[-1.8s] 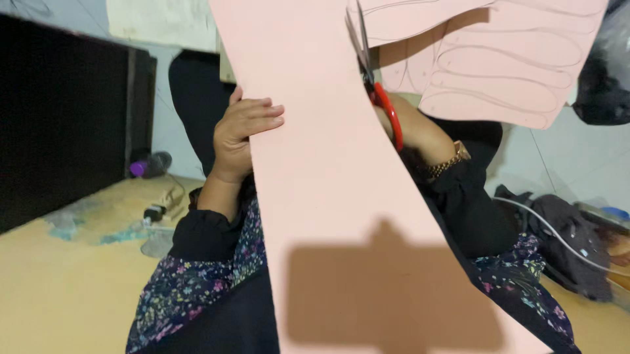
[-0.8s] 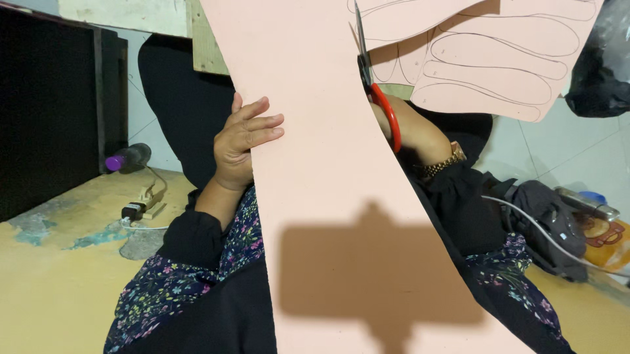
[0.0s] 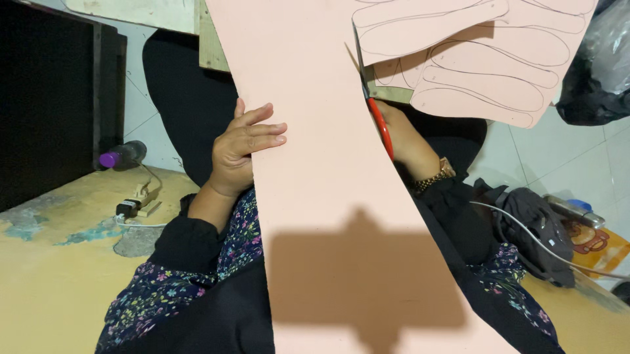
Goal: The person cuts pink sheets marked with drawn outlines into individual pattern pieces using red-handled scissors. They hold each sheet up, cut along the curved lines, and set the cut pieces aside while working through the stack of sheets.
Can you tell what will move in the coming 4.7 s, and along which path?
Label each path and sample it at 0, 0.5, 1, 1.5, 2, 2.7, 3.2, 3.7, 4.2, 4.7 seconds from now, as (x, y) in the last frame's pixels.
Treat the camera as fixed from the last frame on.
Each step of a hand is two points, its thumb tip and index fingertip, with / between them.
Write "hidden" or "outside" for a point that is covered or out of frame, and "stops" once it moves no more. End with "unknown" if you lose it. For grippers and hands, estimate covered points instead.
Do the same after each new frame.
red-handled scissors: (369, 99) (360, 102) (355, 98) (364, 97) (365, 104) (369, 104) (374, 99) (372, 98) (372, 83) (371, 71)
large pink sheet with outlines and a long blank strip: (307, 103) (307, 81) (295, 63) (307, 88) (308, 91) (310, 91) (316, 90) (314, 89) stops
left hand: (287, 155)/(284, 144) (283, 146)/(281, 136) (258, 78)/(261, 81) (280, 93)/(284, 81) (282, 98)/(287, 85) (286, 102)/(290, 88) (294, 109)/(298, 99) (284, 74)/(284, 63) (280, 75)/(283, 66) (281, 78)/(284, 71)
right hand: (364, 121)/(357, 110) (351, 116)/(341, 112) (344, 110)/(335, 105) (349, 124)/(344, 108) (353, 120)/(349, 118) (358, 117)/(352, 120) (362, 113)/(364, 117) (358, 113)/(356, 112) (359, 98)/(358, 100) (357, 81)/(358, 88)

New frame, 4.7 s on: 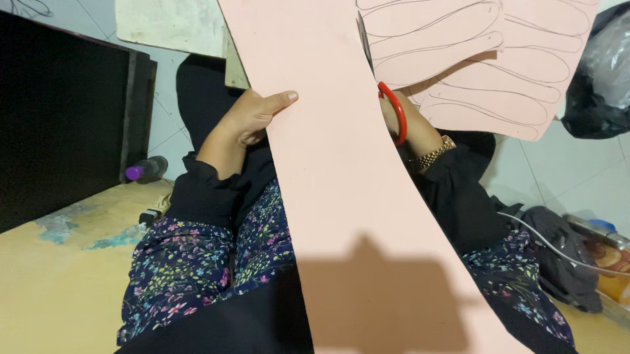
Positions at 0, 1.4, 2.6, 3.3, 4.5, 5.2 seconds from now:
red-handled scissors: (380, 87) (376, 102) (357, 36) (358, 27) (354, 4) outside
large pink sheet with outlines and a long blank strip: (323, 103) (274, 17) (302, 49) (304, 38) (310, 9) (307, 6)
left hand: (295, 93)/(298, 88) (271, 71)/(269, 53) (259, 78)/(280, 56) outside outside outside
right hand: (367, 96)/(368, 104) (359, 109)/(357, 130) (354, 47)/(356, 67) (348, 36)/(350, 57) (341, 16)/(344, 29) (336, 1)/(341, 14)

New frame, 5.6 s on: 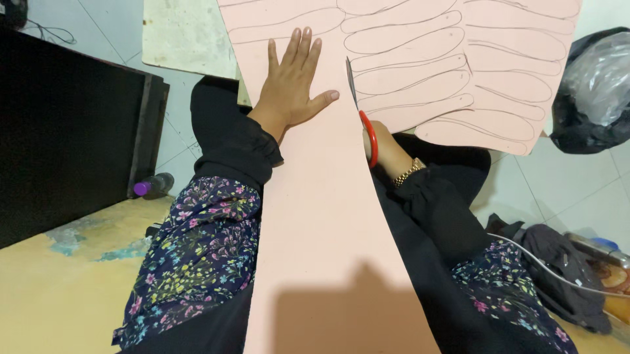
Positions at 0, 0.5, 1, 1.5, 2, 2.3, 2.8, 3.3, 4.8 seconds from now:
red-handled scissors: (360, 113) (360, 113) (362, 114) (367, 115) (364, 110) (366, 103) (367, 108) (371, 102) (370, 83)
large pink sheet with outlines and a long blank strip: (320, 128) (317, 130) (321, 131) (327, 141) (325, 139) (325, 142) (316, 131) (313, 123) (322, 129)
left hand: (337, 93)/(316, 38) (335, 95)/(311, 40) (339, 94)/(317, 38) (340, 103)/(322, 49) (340, 103)/(320, 50) (340, 103)/(323, 51) (264, 130)/(278, 102) (292, 114)/(297, 104) (302, 124)/(307, 110)
right hand: (338, 128)/(339, 126) (338, 134)/(341, 131) (341, 127)/(344, 130) (352, 133)/(360, 137) (354, 129)/(359, 130) (355, 119)/(363, 125) (357, 121)/(357, 126) (359, 114)/(361, 119) (360, 83)/(366, 106)

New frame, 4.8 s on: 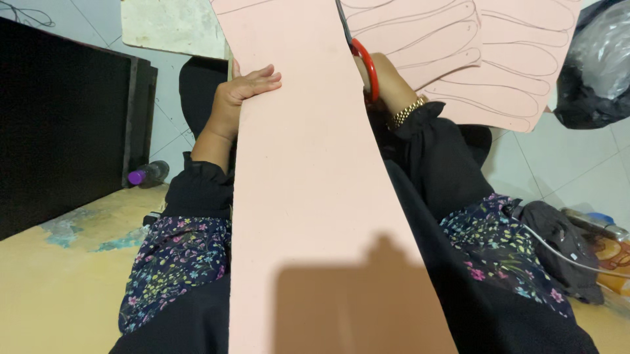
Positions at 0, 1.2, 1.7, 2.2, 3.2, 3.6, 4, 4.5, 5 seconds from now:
red-handled scissors: (354, 47) (343, 87) (419, 20) (411, 73) (355, 44) (322, 62) (326, 48) (314, 38) (313, 42)
large pink sheet with outlines and a long blank strip: (303, 98) (255, 89) hidden hidden outside outside outside outside (186, 5)
left hand: (282, 93)/(286, 77) (186, 23)/(185, 8) unknown
right hand: (344, 47)/(352, 73) (319, 113)/(333, 116) (379, 52)/(382, 52) (394, 73)/(387, 82) (352, 44)/(345, 93) (305, 87)/(310, 139) (296, 73)/(315, 92) (290, 48)/(296, 70) (297, 41)/(297, 74)

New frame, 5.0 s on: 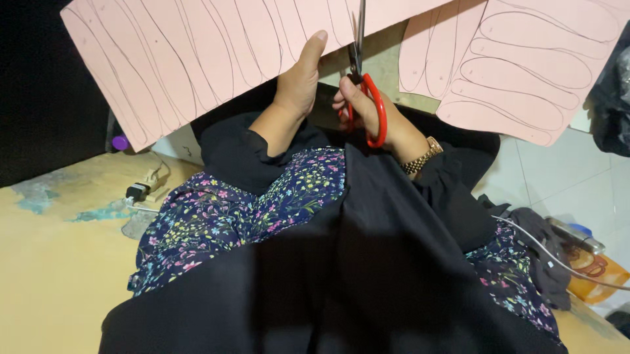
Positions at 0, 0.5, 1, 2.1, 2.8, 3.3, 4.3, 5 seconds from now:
red-handled scissors: (358, 81) (362, 80) (364, 83) (366, 83) (366, 86) (366, 80) (361, 68) (366, 71)
large pink sheet with outlines and a long blank strip: (256, 34) (260, 39) (260, 41) (266, 40) (266, 41) (279, 42) (288, 43) (289, 48)
left hand: (321, 35)/(328, 25) (323, 43)/(332, 32) (324, 43)/(343, 39) (330, 45)/(343, 35) (328, 47)/(343, 44) (329, 57)/(339, 52) (312, 63)/(328, 61) (318, 64)/(333, 57)
right hand: (347, 82)/(338, 101) (357, 77)/(343, 100) (352, 85)/(342, 101) (351, 81)/(350, 112) (349, 86)/(357, 111) (349, 79)/(354, 113) (346, 80)/(343, 94) (344, 78)/(338, 90)

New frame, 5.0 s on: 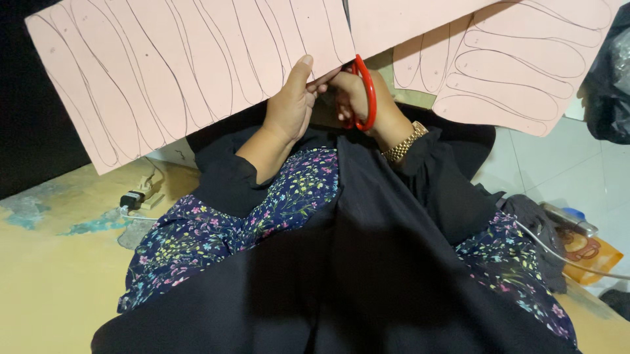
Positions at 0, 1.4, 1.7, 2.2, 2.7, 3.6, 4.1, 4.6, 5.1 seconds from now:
red-handled scissors: (356, 67) (346, 67) (348, 57) (399, 70) (359, 43) (353, 26) (358, 22) (353, 19) outside
large pink sheet with outlines and a long blank strip: (276, 44) (294, 32) (291, 26) (292, 24) (296, 19) (310, 5) (309, 3) (307, 10) outside
left hand: (306, 60)/(322, 53) (286, 62)/(296, 67) (285, 58)/(296, 63) (268, 47)/(279, 50) (280, 57)/(292, 60) (299, 49)/(316, 53) (303, 47)/(319, 51) (302, 49)/(319, 54) (302, 29)/(318, 38)
right hand: (334, 74)/(328, 87) (336, 79)/(326, 104) (343, 69)/(337, 102) (389, 90)/(380, 124) (359, 53)/(350, 90) (338, 27)/(326, 49) (341, 29)/(329, 53) (337, 26)/(329, 49) (334, 3)/(328, 20)

